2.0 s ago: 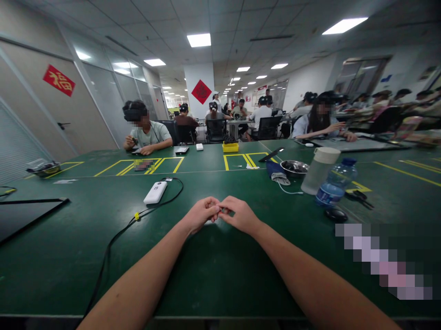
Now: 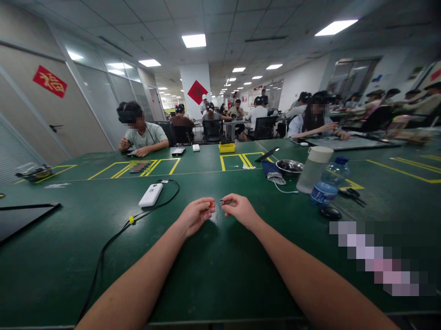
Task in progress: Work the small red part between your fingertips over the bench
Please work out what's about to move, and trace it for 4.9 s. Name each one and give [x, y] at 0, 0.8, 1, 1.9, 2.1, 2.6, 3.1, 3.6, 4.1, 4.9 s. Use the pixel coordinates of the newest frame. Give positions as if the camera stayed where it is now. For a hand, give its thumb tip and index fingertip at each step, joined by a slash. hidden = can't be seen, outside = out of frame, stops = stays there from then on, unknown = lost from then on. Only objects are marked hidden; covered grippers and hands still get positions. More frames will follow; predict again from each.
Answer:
small dark red and silver part: [222, 203] hidden hidden hidden hidden hidden hidden [217, 206] stops
small orange-red part: [212, 204] hidden hidden hidden [221, 216] [223, 219] [223, 215] [222, 212] [222, 208] [221, 207]
left hand: [212, 205]/[213, 200] [216, 222]/[216, 221] [198, 223]/[196, 224] [207, 214]/[206, 212] [219, 215]/[221, 206] [222, 221]/[225, 219] [220, 220]/[222, 218] [216, 207]/[217, 201] stops
right hand: [222, 207]/[222, 202] [224, 207]/[220, 206] [226, 203]/[223, 203] [225, 206]/[222, 208] [228, 209]/[226, 211] [227, 225]/[223, 222] [224, 220]/[224, 221] [224, 204]/[222, 202] stops

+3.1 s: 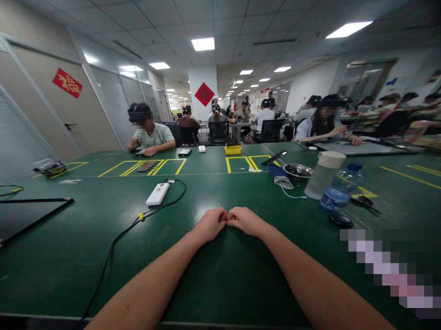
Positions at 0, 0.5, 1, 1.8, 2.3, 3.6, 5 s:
small orange-red part: [229, 217] [228, 214] [228, 210] stops
left hand: [225, 222]/[227, 220] [222, 208]/[224, 203] [223, 211]/[225, 206] [223, 210]/[224, 204] [223, 212]/[224, 206] [224, 211]/[226, 206] [217, 210]/[219, 204]
right hand: [230, 223]/[229, 223] [231, 206]/[229, 204] [231, 209]/[229, 207] [230, 208]/[229, 205] [229, 210]/[228, 207] [231, 208]/[230, 205] [232, 204]/[228, 207]

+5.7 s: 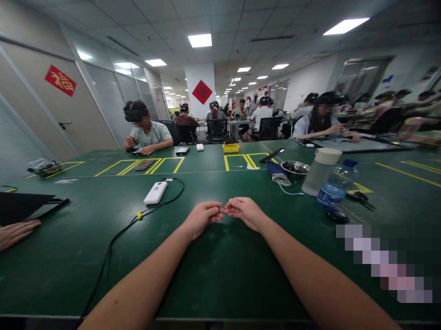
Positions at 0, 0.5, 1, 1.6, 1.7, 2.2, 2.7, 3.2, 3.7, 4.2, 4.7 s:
small dark red and silver part: [220, 210] [221, 211] [214, 210] [207, 208] [206, 208] [211, 209] [216, 210] [220, 209] [219, 211] [216, 211] [212, 209]
left hand: [221, 210]/[223, 205] [221, 209]/[227, 207] [222, 211]/[226, 205] [205, 198]/[211, 201] [205, 198]/[211, 201] [211, 202]/[213, 201] [214, 201]/[220, 205] [220, 210]/[221, 205] [220, 211]/[221, 205] [212, 202]/[220, 205] [208, 198]/[215, 202]
right hand: [229, 201]/[228, 205] [237, 192]/[230, 204] [228, 207]/[227, 205] [232, 195]/[225, 206] [233, 194]/[225, 206] [235, 193]/[225, 206] [238, 192]/[231, 202] [228, 208]/[228, 205] stops

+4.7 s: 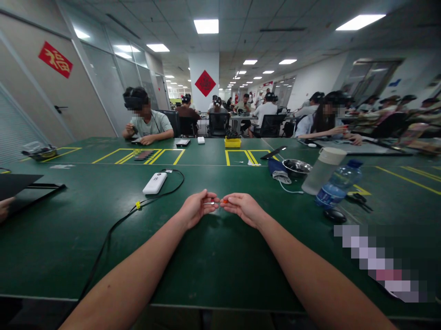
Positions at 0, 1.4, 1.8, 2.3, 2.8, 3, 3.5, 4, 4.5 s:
small dark red and silver part: [212, 203] [218, 204] [219, 206] [214, 201] [213, 199] [214, 200] [215, 202] [221, 205] [224, 205]
small orange-red part: [225, 201] [231, 200] [229, 202] [225, 205] [224, 203] [224, 203] [225, 204] [228, 203] [233, 203]
left hand: [208, 191]/[215, 196] [220, 204]/[223, 198] [221, 207]/[224, 201] [215, 202]/[216, 198] [214, 202]/[216, 196] [214, 202]/[216, 197] [216, 200]/[218, 197] [222, 206]/[225, 200] [219, 196]/[226, 199]
right hand: [228, 199]/[226, 199] [232, 197]/[231, 198] [230, 200]/[230, 200] [226, 202]/[225, 203] [231, 194]/[226, 201] [230, 196]/[225, 201] [226, 204]/[226, 202] [228, 204]/[228, 202] [240, 187]/[233, 199]

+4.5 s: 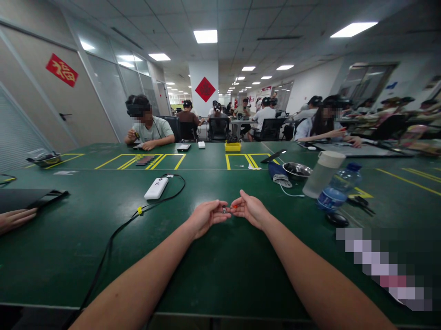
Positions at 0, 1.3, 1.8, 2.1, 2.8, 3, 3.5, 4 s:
small dark red and silver part: [225, 210] [222, 208] [214, 206] stops
small orange-red part: [234, 208] [230, 207] [224, 210] stops
left hand: [220, 201]/[227, 204] [222, 208]/[225, 202] [216, 209]/[218, 203] [216, 210]/[218, 204] [217, 209]/[220, 203] [218, 208]/[221, 202] [214, 207]/[218, 202] [214, 206]/[219, 202]
right hand: [241, 191]/[234, 204] [233, 209]/[229, 205] [226, 207]/[225, 208] [228, 204]/[225, 208] [227, 210]/[226, 208] [229, 208]/[229, 206] [229, 205]/[226, 205] [227, 210]/[225, 208]

